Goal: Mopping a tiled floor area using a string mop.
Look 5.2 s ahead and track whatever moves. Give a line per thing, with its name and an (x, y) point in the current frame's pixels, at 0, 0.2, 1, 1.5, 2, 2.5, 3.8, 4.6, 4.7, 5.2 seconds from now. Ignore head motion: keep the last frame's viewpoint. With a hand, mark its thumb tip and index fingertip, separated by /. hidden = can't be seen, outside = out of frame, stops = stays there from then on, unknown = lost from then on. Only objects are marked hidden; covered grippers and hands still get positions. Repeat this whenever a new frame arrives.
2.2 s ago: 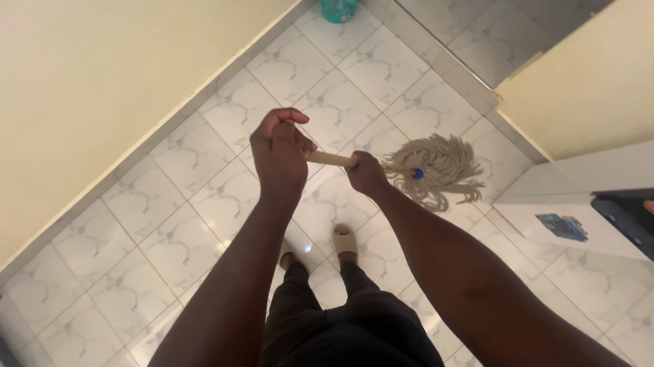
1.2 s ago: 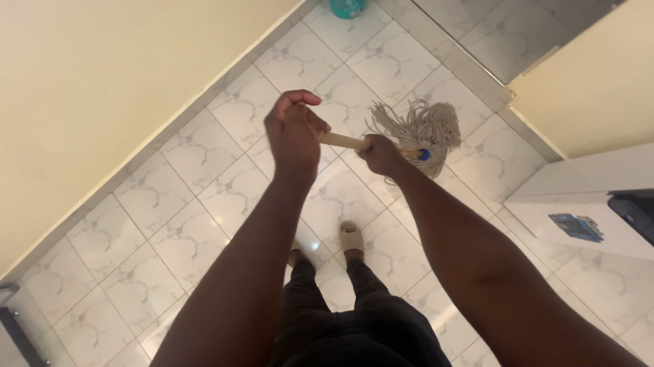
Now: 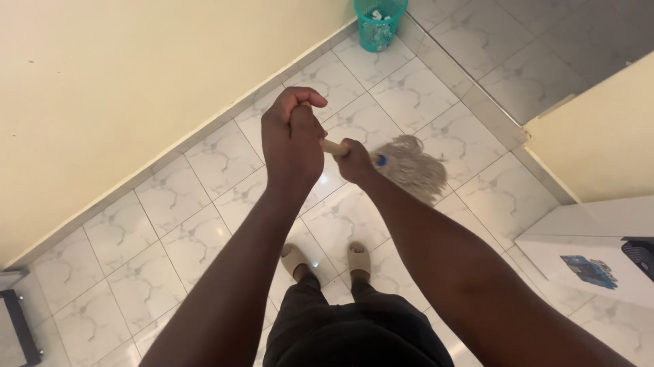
string mop with wooden handle: (381, 160) (366, 156) (352, 160) (316, 167) (288, 130) (275, 100) (224, 70) (182, 95) (184, 100) (276, 98)
left hand: (301, 108)/(323, 107) (309, 115)/(331, 113) (396, 77)/(406, 57) (363, 111)/(363, 106) (358, 134)/(363, 128) (356, 142)/(348, 150) (319, 110)/(307, 118) (292, 117)/(286, 123) (294, 116)/(288, 123) (359, 141)/(347, 147)
right hand: (336, 152)/(340, 157) (316, 148)/(321, 148) (359, 83)/(390, 47) (315, 89)/(327, 64) (319, 99)/(314, 100) (338, 131)/(320, 126) (284, 84)/(270, 87) (284, 64)/(270, 64) (280, 60)/(265, 63) (326, 106)/(307, 110)

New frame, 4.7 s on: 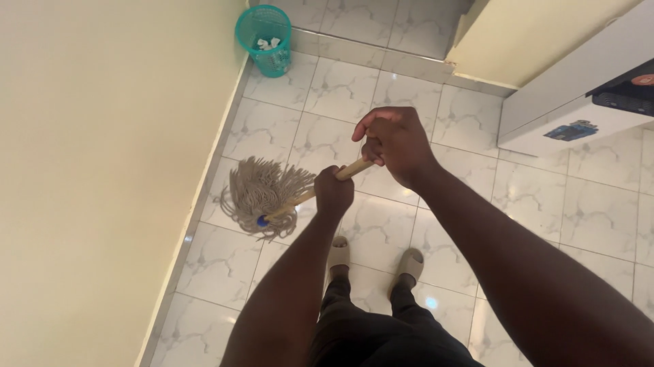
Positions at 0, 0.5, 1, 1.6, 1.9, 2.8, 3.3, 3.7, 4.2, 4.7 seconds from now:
string mop with wooden handle: (265, 219) (363, 165) (449, 167) (352, 167) (309, 190) (382, 183) (456, 156) (472, 127) (513, 35) outside
left hand: (345, 169)/(343, 178) (427, 156)/(420, 166) (520, 175)/(509, 181) (432, 191)/(427, 190) (384, 184)/(382, 187) (413, 154)/(407, 165) (471, 138)/(462, 147) (492, 118)/(485, 130) (537, 48)/(527, 62) (610, 10)/(594, 21)
right hand: (374, 132)/(363, 141) (487, 146)/(462, 158) (622, 151)/(589, 159) (523, 180)/(508, 178) (447, 154)/(434, 160) (455, 121)/(439, 134) (549, 103)/(533, 115) (602, 65)/(586, 76) outside outside

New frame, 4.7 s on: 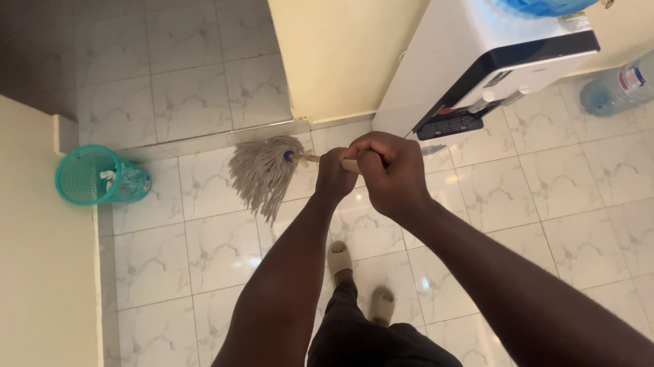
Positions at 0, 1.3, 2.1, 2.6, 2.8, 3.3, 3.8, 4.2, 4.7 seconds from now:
string mop with wooden handle: (291, 156) (358, 141) (321, 181) (289, 209) (313, 198) (379, 135) (399, 154) (367, 190) (288, 226)
left hand: (359, 156)/(353, 167) (411, 155)/(419, 155) (414, 163)/(406, 164) (362, 171)/(360, 177) (374, 157)/(369, 169) (431, 148)/(429, 152) (445, 147)/(440, 156) (436, 153)/(425, 161) (387, 192)/(377, 194)
right hand: (368, 155)/(353, 162) (418, 156)/(402, 158) (488, 105)/(476, 111) (407, 114)/(397, 126) (410, 105)/(398, 121) (441, 157)/(429, 162) (462, 118)/(444, 130) (487, 82)/(468, 94) (449, 140)/(438, 148)

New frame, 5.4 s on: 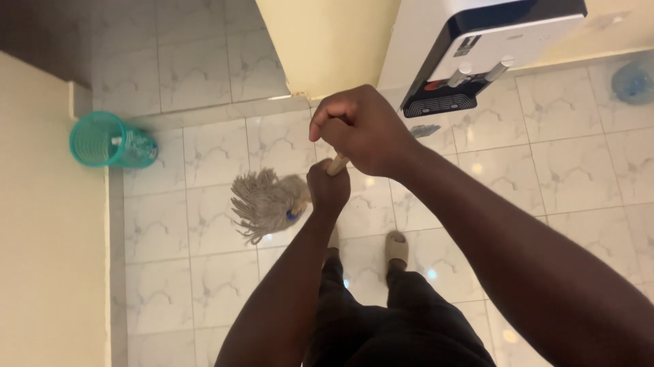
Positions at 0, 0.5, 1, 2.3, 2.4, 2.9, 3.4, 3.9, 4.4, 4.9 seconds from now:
string mop with wooden handle: (293, 213) (412, 174) (421, 194) (233, 347) (239, 342) (263, 274) (316, 244) (257, 278) (238, 336) (209, 287)
left hand: (340, 163)/(339, 179) (459, 154)/(459, 149) (480, 148)/(474, 153) (292, 250)/(294, 255) (295, 244)/(295, 253) (337, 214)/(336, 215) (384, 186)/(379, 193) (350, 218)/(343, 218) (310, 249)/(312, 250) (291, 235)/(282, 248)
right hand: (324, 130)/(320, 145) (498, 170)/(479, 175) (585, 93)/(564, 102) (275, 239)/(268, 251) (269, 241)/(264, 255) (323, 266)/(309, 274) (392, 172)/(375, 186) (383, 187)/(369, 195) (311, 238)/(298, 248) (270, 294)/(257, 301)

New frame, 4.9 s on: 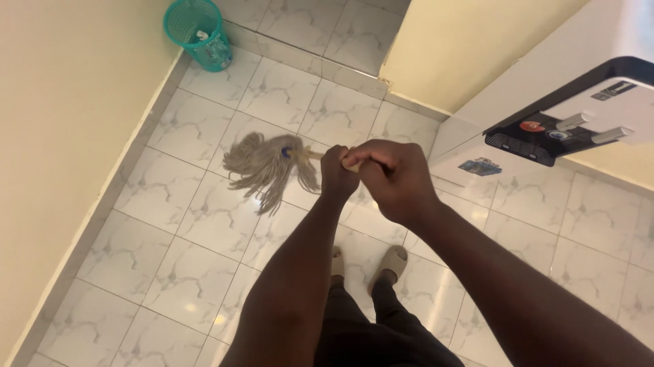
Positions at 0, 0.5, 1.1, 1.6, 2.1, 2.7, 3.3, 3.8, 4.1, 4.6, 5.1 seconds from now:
string mop with wooden handle: (287, 153) (275, 177) (263, 201) (324, 178) (315, 223) (306, 251) (501, 241) (530, 265) (528, 300) (541, 269) (528, 238)
left hand: (359, 157)/(345, 164) (361, 155)/(356, 158) (344, 171)/(342, 175) (404, 178)/(399, 170) (406, 189)/(400, 194) (406, 202)/(400, 204) (561, 211)/(542, 224) (565, 243)/(564, 226) (500, 237)/(503, 227) (471, 253)/(466, 240) (463, 265)/(467, 245)
right hand: (369, 163)/(352, 165) (387, 113)/(369, 121) (353, 163)/(334, 167) (364, 188)/(349, 188) (454, 153)/(430, 160) (480, 175)/(463, 180) outside outside/(630, 273) (569, 257)/(547, 258) (426, 272)/(421, 265) (423, 242)/(425, 239)

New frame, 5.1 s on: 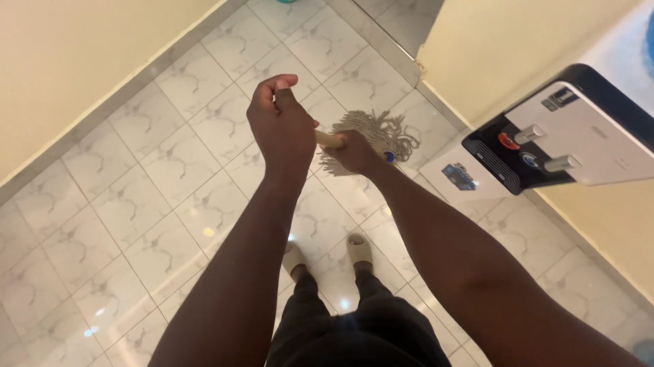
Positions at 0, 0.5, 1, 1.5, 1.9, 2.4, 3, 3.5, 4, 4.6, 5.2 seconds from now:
string mop with wooden handle: (387, 157) (394, 180) (422, 208) (409, 173) (420, 205) (449, 266) (465, 273) (386, 183) (353, 179) (345, 184) (287, 177)
left hand: (280, 82)/(297, 81) (287, 78)/(302, 79) (291, 109)/(305, 109) (279, 118)/(304, 136) (290, 113)/(309, 137) (322, 157)/(334, 179) (328, 152)/(341, 163) (294, 163)/(308, 188) (277, 82)/(296, 119) (208, 74)/(235, 112) (155, 43)/(177, 81)
right hand: (322, 151)/(327, 153) (321, 155)/(330, 165) (336, 177)/(347, 185) (345, 169)/(345, 163) (349, 186)/(353, 191) (366, 228)/(372, 233) (372, 222)/(376, 222) (327, 172)/(331, 177) (305, 158)/(312, 164) (289, 152)/(295, 157) (257, 150)/(265, 155)

